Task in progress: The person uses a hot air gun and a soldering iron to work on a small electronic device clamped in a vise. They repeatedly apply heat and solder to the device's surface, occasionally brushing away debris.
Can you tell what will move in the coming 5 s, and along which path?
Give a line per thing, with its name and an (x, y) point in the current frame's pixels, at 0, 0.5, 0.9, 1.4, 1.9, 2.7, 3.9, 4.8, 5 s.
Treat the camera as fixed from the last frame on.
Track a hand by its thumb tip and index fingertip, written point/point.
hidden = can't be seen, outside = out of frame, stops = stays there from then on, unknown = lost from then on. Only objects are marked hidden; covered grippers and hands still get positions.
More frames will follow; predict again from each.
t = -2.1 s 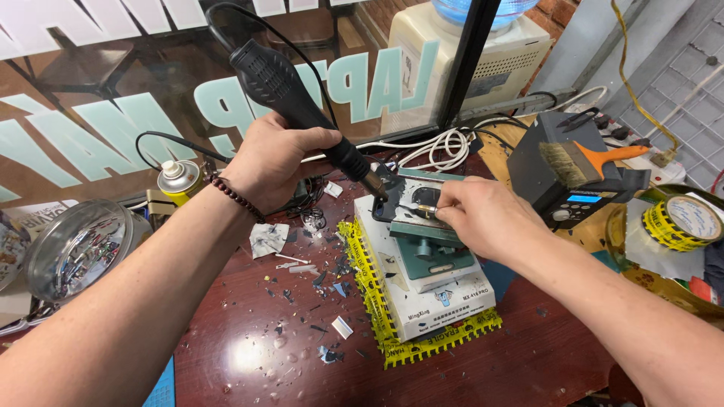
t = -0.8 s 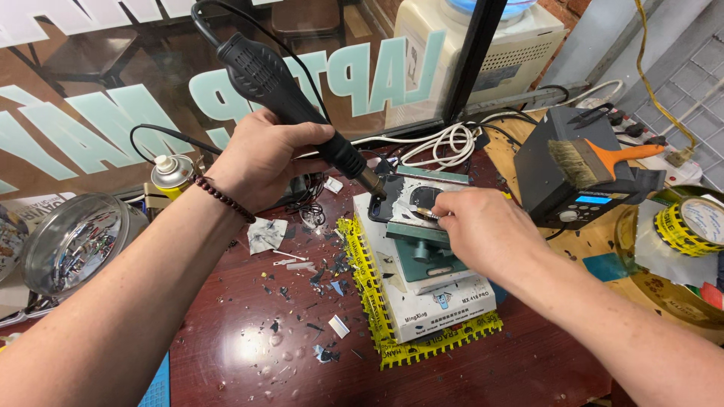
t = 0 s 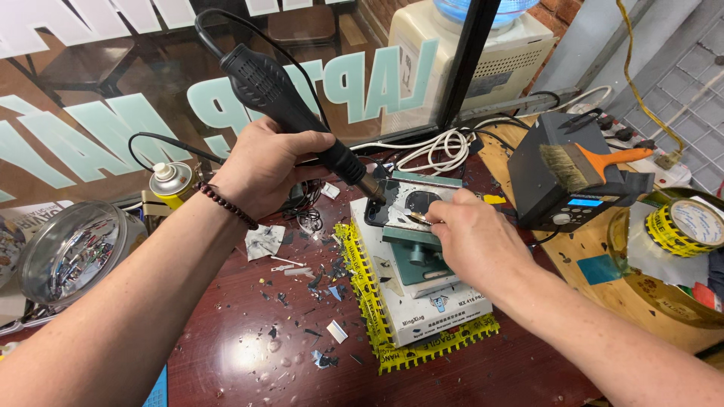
black hot air gun: (294, 116) (294, 116) (297, 119) (272, 127) (291, 125) (298, 135) (248, 170) (264, 190) (266, 191)
thin metal craft knife: (422, 219) (419, 217) (434, 198) (425, 217) (421, 219) (416, 224) (424, 228) (442, 219) (444, 222)
left hand: (325, 135)/(324, 129) (327, 136)/(322, 130) (331, 137)/(322, 131) (306, 145)/(300, 137) (324, 146)/(316, 139) (324, 147)/(317, 142) (270, 186)/(266, 176) (286, 207)/(280, 195) (290, 209)/(283, 199)
right hand: (432, 229)/(428, 220) (433, 228)/(432, 223) (438, 207)/(435, 202) (437, 225)/(438, 216) (433, 221)/(431, 217) (423, 232)/(432, 230) (432, 241)/(428, 233) (447, 234)/(446, 228) (452, 234)/(454, 224)

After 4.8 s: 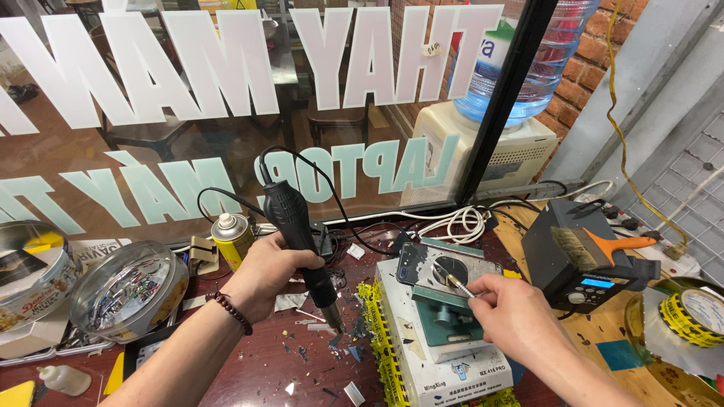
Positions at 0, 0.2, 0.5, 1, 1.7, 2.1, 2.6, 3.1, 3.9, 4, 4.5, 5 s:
black hot air gun: (301, 244) (303, 245) (309, 239) (318, 251) (333, 243) (327, 240) (325, 250) (333, 248) (341, 246) (334, 242) (332, 248) (333, 254)
thin metal craft knife: (462, 287) (463, 291) (501, 275) (462, 288) (627, 234) (607, 217) (574, 180) (539, 201) (521, 241) (567, 221) (542, 207) (538, 205)
orange-handled paintbrush: (601, 248) (601, 248) (601, 248) (601, 248) (597, 247) (610, 255) (542, 219) (530, 223) (509, 258) (557, 245) (537, 235) (530, 234)
left hand: (319, 261)/(314, 250) (322, 263)/(317, 254) (325, 257)/(321, 246) (335, 269)/(329, 259) (348, 263)/(343, 254) (344, 262)/(338, 252) (341, 269)/(335, 258) (349, 268)/(342, 259) (357, 265)/(350, 256) (352, 262)/(345, 253) (348, 266)/(341, 258) (349, 272)/(344, 264)
right hand: (467, 302)/(465, 296) (471, 302)/(472, 293) (506, 286)/(505, 277) (477, 307)/(474, 295) (594, 232)/(633, 250) (584, 231)/(612, 243) (545, 201)/(548, 208) (524, 209)/(537, 215) (502, 247)/(511, 255) (542, 229)/(547, 236) (523, 212)/(532, 218) (524, 208)/(532, 214)

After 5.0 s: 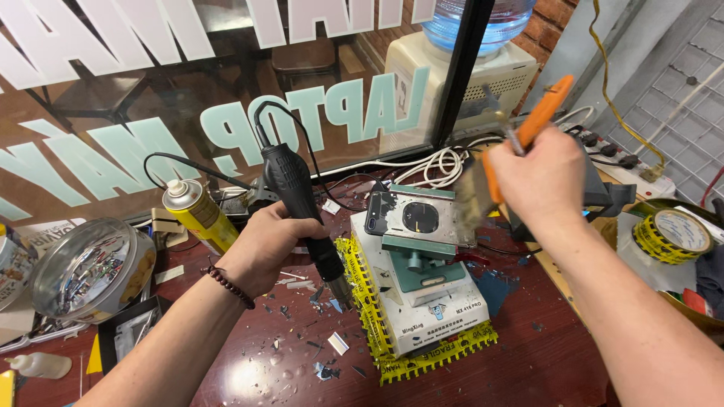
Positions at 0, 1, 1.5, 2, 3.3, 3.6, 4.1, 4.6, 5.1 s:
black hot air gun: (303, 213) (295, 210) (286, 213) (259, 165) (262, 189) (284, 138) (303, 129) stops
thin metal craft knife: (514, 139) (628, 138) (610, 152) (449, 218) (409, 240) (422, 234) (414, 232) (425, 226) (414, 231)
orange-handled paintbrush: (500, 170) (584, 161) (572, 174) stops
left hand: (322, 228)/(316, 221) (315, 230)/(309, 220) (308, 235)/(302, 223) (283, 182)/(274, 176) (286, 201)/(278, 194) (314, 152)/(311, 147) (335, 148)/(326, 140) (341, 143)/(331, 134) (337, 148)/(326, 141)
right hand: (499, 144)/(508, 149) (589, 143)/(599, 151) (582, 146)/(587, 149) (460, 236)/(460, 224) (419, 256)/(417, 249) (433, 249)/(428, 231) (428, 249)/(421, 235) (428, 239)/(424, 224) (432, 249)/(425, 237)

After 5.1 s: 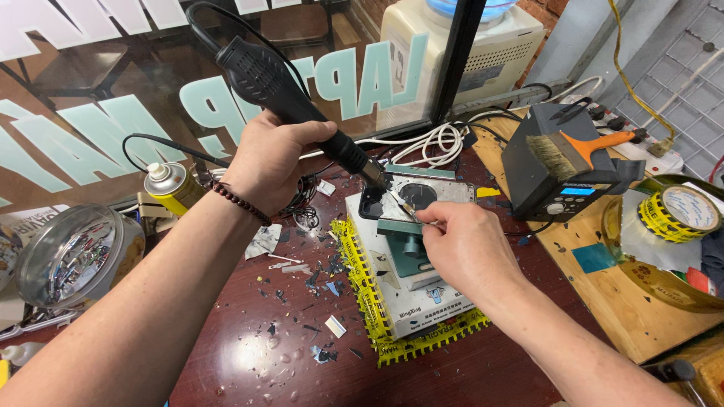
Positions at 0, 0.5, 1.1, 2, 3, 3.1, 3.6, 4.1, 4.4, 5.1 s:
black hot air gun: (294, 106) (297, 104) (290, 104) (309, 104) (305, 98) (309, 99) (283, 103) (298, 103) stops
left hand: (328, 126)/(317, 118) (332, 125)/(322, 114) (322, 121)/(313, 114) (340, 119)/(333, 110) (339, 120)/(331, 112) (342, 119)/(336, 112) (318, 123)/(310, 115) (331, 121)/(322, 112) stops
right hand: (430, 231)/(422, 218) (415, 230)/(411, 220) (423, 225)/(414, 208) (418, 214)/(411, 205) (428, 213)/(419, 205) (429, 209)/(420, 202) (418, 216)/(411, 210) (417, 218)/(409, 212) (414, 219)/(408, 213) (409, 212)/(404, 203)

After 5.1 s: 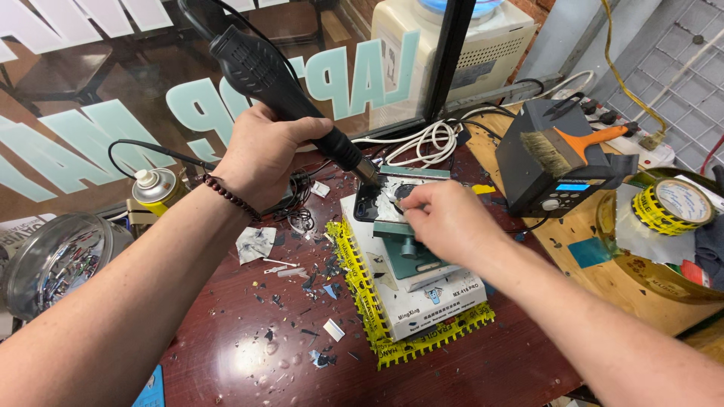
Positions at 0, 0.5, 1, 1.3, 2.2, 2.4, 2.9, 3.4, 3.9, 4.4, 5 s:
black hot air gun: (290, 102) (292, 98) (278, 104) (285, 104) (287, 110) (259, 119) (276, 109) (292, 102) (289, 104) (291, 110) (298, 111)
thin metal craft knife: (400, 206) (405, 203) (403, 202) (405, 203) (401, 201) (384, 216) (407, 202) (411, 200) (406, 203) (410, 197) (404, 202)
left hand: (325, 122)/(314, 113) (328, 121)/(320, 114) (314, 123)/(305, 116) (323, 123)/(311, 113) (321, 123)/(310, 116) (295, 134)/(290, 128) (308, 125)/(301, 120) (325, 117)/(317, 113) (323, 122)/(313, 114) (324, 125)/(315, 118) (328, 125)/(320, 119)
right hand: (405, 212)/(399, 203) (415, 210)/(409, 206) (413, 213)/(409, 207) (415, 213)/(410, 207) (406, 206)/(401, 205) (398, 222)/(394, 215) (415, 215)/(411, 210) (417, 208)/(411, 203) (413, 207)/(409, 201) (419, 210)/(413, 198) (419, 214)/(410, 201)

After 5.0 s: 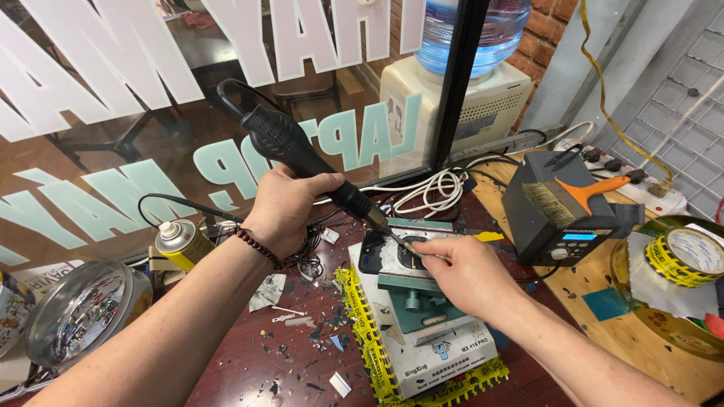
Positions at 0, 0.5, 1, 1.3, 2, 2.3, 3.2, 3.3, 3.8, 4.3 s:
black hot air gun: (310, 165) (276, 160) (294, 164) (296, 163) (299, 159) (297, 160) (258, 171) (265, 168) (290, 158) (292, 158)
left hand: (338, 178)/(330, 172) (305, 172)/(295, 164) (321, 176)/(315, 171) (324, 176)/(318, 171) (329, 175)/(321, 171) (327, 174)/(321, 170) (287, 180)/(280, 175) (292, 178)/(283, 171) (321, 173)/(315, 168) (323, 171)/(317, 167)
right hand: (426, 262)/(418, 248) (437, 265)/(431, 250) (428, 265)/(420, 249) (428, 274)/(424, 262) (417, 261)/(411, 252) (416, 258)/(410, 249) (426, 261)/(421, 249) (424, 259)/(420, 248) (414, 258)/(408, 249) (416, 250)/(412, 245)

